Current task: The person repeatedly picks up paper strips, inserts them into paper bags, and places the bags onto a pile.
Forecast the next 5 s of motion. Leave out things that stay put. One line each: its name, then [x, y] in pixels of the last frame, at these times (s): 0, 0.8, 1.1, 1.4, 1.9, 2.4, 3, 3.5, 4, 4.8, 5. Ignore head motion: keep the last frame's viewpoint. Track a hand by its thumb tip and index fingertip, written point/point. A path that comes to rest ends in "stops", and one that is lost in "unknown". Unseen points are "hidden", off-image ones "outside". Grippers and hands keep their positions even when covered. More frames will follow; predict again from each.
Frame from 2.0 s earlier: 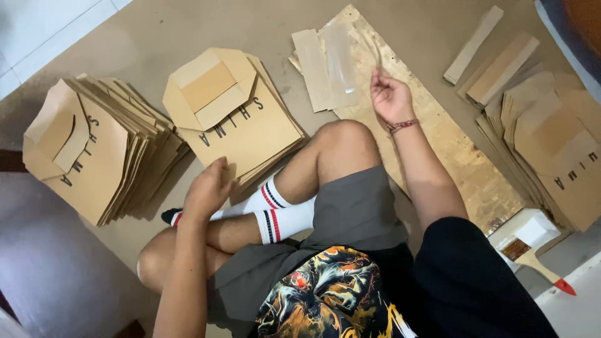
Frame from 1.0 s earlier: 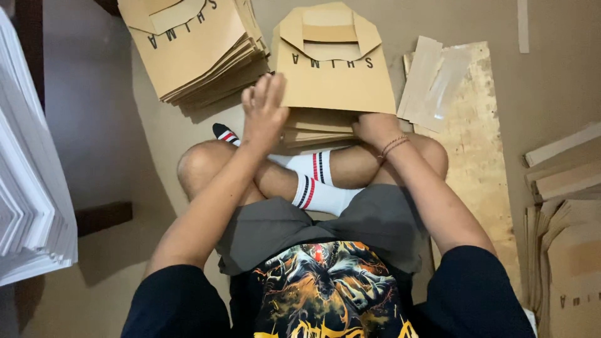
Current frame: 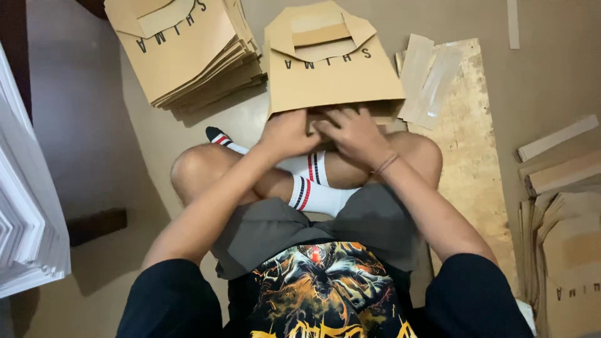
brown SHIMA paper bag: [331, 60] [324, 61] [325, 66] [224, 17] [168, 38] stops
brown SHIMA paper bag: hidden hidden hidden [316, 81] [316, 81] [316, 81] [316, 81] [318, 73] [324, 51] [321, 65] [321, 65]
brown paper strip: [445, 81] [445, 81] [445, 81] [445, 81] [445, 81] [445, 81] [444, 95] [452, 91] [365, 113] hidden hidden
left hand: [317, 138]/[304, 125] [269, 96]/[258, 94] [285, 114]/[273, 87] [191, 78]/[176, 57] [168, 85]/[125, 77] [304, 135]/[302, 111] [315, 139]/[304, 115] [296, 133]/[300, 123] [303, 101]/[312, 90] [310, 138]/[297, 141] [306, 136]/[292, 140]
right hand: [334, 135]/[323, 121] [374, 115]/[395, 78] [374, 123]/[383, 90] [362, 112]/[358, 103] [408, 110]/[403, 112] [426, 132]/[443, 127] [442, 136]/[443, 123] [449, 129]/[452, 117] [397, 133]/[396, 110] [339, 127]/[347, 121] [344, 119]/[345, 108]

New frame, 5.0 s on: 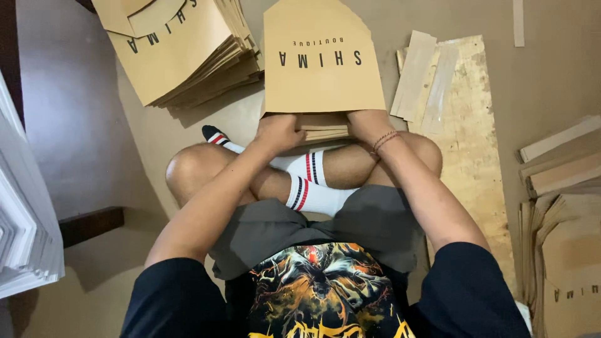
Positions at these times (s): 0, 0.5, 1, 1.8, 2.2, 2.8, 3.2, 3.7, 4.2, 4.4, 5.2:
brown SHIMA paper bag: [321, 56] [330, 50] [331, 45] [317, 70] [336, 73] [336, 73] [336, 73] [336, 73] [336, 73] [327, 58] [325, 57]
brown paper strip: [441, 86] [441, 86] [441, 86] [441, 86] [441, 86] [463, 92] [458, 100] [477, 108] [494, 81] [424, 73] hidden
brown paper strip: hidden hidden hidden hidden hidden [456, 88] [452, 90] [458, 102] stops
left hand: [304, 130]/[291, 134] [310, 126]/[302, 115] [279, 101]/[293, 87] [291, 108]/[275, 89] [293, 111]/[265, 86] [306, 142]/[304, 119] [326, 141]/[325, 120] [420, 142]/[425, 132] [319, 136]/[311, 101] [297, 123]/[297, 116] [303, 113]/[305, 111]
right hand: [344, 113]/[345, 101] [332, 124]/[322, 115] [373, 93]/[370, 88] [395, 110]/[397, 109] [433, 128]/[447, 121] [450, 128]/[453, 118] [448, 133]/[451, 125] [453, 139]/[453, 138] [457, 126]/[460, 118] [443, 119]/[450, 102] [342, 121]/[350, 123]

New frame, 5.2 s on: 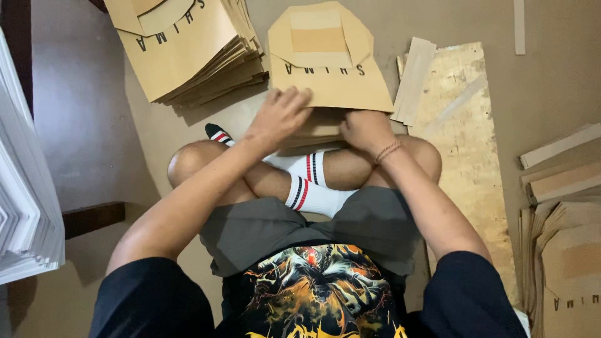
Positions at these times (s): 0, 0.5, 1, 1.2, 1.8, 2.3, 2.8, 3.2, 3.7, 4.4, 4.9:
brown SHIMA paper bag: [325, 58] [325, 61] [325, 62] [328, 63] [343, 50] [323, 63] [180, 15] [168, 25] stops
brown SHIMA paper bag: hidden hidden hidden hidden hidden hidden [319, 73] [319, 73] [319, 73] [323, 54] [324, 49]
brown paper strip: [455, 105] [455, 105] [455, 105] [455, 105] [455, 105] [455, 105] [455, 105] [455, 105] [464, 101] [378, 75] [345, 116]
left hand: [302, 112]/[304, 110] [307, 135]/[293, 134] [299, 130]/[289, 127] [301, 129]/[291, 127] [298, 104]/[307, 98] [280, 99]/[265, 81] [143, 74]/[112, 53] [188, 76]/[168, 63] [307, 136]/[308, 110] [295, 107]/[297, 102] [299, 98]/[309, 86]
right hand: [341, 122]/[349, 124] [344, 123]/[351, 115] [349, 117]/[353, 105] [347, 119]/[353, 109] [345, 107]/[352, 102] [365, 114]/[363, 111] [366, 118]/[365, 116] [421, 114]/[421, 129] [427, 134]/[438, 139] [428, 122]/[427, 110] [354, 125]/[359, 109]

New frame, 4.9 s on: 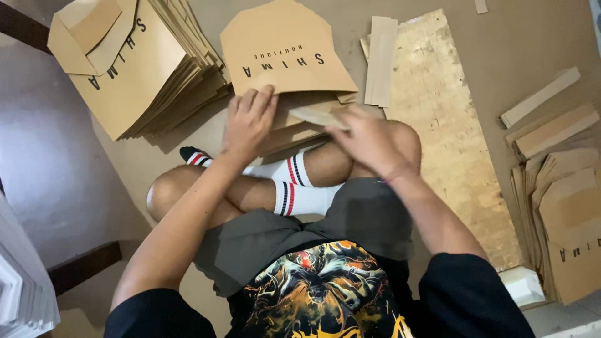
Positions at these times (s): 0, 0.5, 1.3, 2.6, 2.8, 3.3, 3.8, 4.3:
brown SHIMA paper bag: [284, 52] [281, 65] [287, 66] [310, 51] [274, 71] [287, 76] stops
brown paper strip: [381, 61] [381, 61] [381, 61] [381, 61] [381, 61] [382, 55] [396, 49] [408, 65]
left hand: [266, 109]/[274, 94] [271, 137]/[275, 135] [270, 136]/[262, 103] [255, 107]/[236, 89] [258, 111]/[234, 95] [254, 118]/[234, 100] [269, 124]/[263, 112] [378, 119]/[373, 105]
right hand: [328, 125]/[331, 108] [317, 125]/[323, 127] [316, 112]/[321, 98] [336, 84]/[332, 92] [323, 120]/[324, 124] [383, 98]/[392, 103] [409, 101]/[407, 98] [404, 95]/[412, 93]

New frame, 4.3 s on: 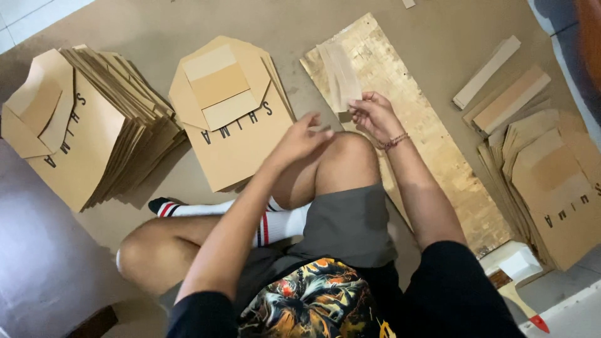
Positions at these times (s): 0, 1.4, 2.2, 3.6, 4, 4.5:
brown SHIMA paper bag: [232, 111] [232, 111] [220, 88] [233, 104] [236, 103] [240, 94]
brown paper strip: [344, 75] [423, 28] [264, 144] hidden hidden hidden
brown paper strip: [336, 77] [340, 71] [319, 76] stops
brown paper strip: [330, 79] [319, 69] [309, 75] stops
left hand: [327, 133]/[321, 119] [344, 119]/[333, 117] [216, 150]/[217, 142] [242, 174]/[228, 163] [238, 174]/[229, 171] [221, 162]/[216, 157]
right hand: [350, 103]/[357, 99] [421, 73]/[427, 70] [315, 150]/[306, 128] [268, 153]/[274, 138] [271, 166]/[276, 144] [260, 146]/[260, 133]

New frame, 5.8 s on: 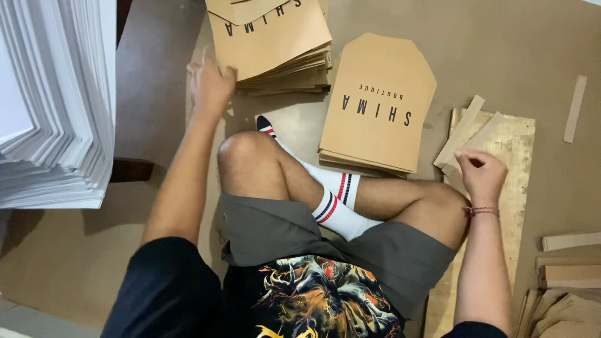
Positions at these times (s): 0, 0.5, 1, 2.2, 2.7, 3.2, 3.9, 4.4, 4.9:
brown SHIMA paper bag: [378, 101] [378, 101] [378, 101] [387, 95] [387, 93] [391, 93] [407, 85] [396, 91] [386, 101]
brown paper strip: [481, 136] [481, 136] [510, 142] hidden hidden hidden hidden hidden hidden
left hand: [231, 70]/[211, 45] [348, 139]/[356, 124] [342, 154]/[348, 139] [364, 164]/[370, 156] [352, 152]/[341, 143] [353, 152]/[345, 142] [361, 116]/[369, 110] [359, 130]/[353, 90] [348, 162]/[349, 125]
right hand: [463, 151]/[461, 149] [442, 172]/[462, 173] [471, 170]/[471, 167] [385, 154]/[392, 153] [396, 147]/[400, 148] [381, 157]/[401, 147] [428, 135]/[436, 133] [404, 153]/[398, 156] [445, 161]/[469, 152]

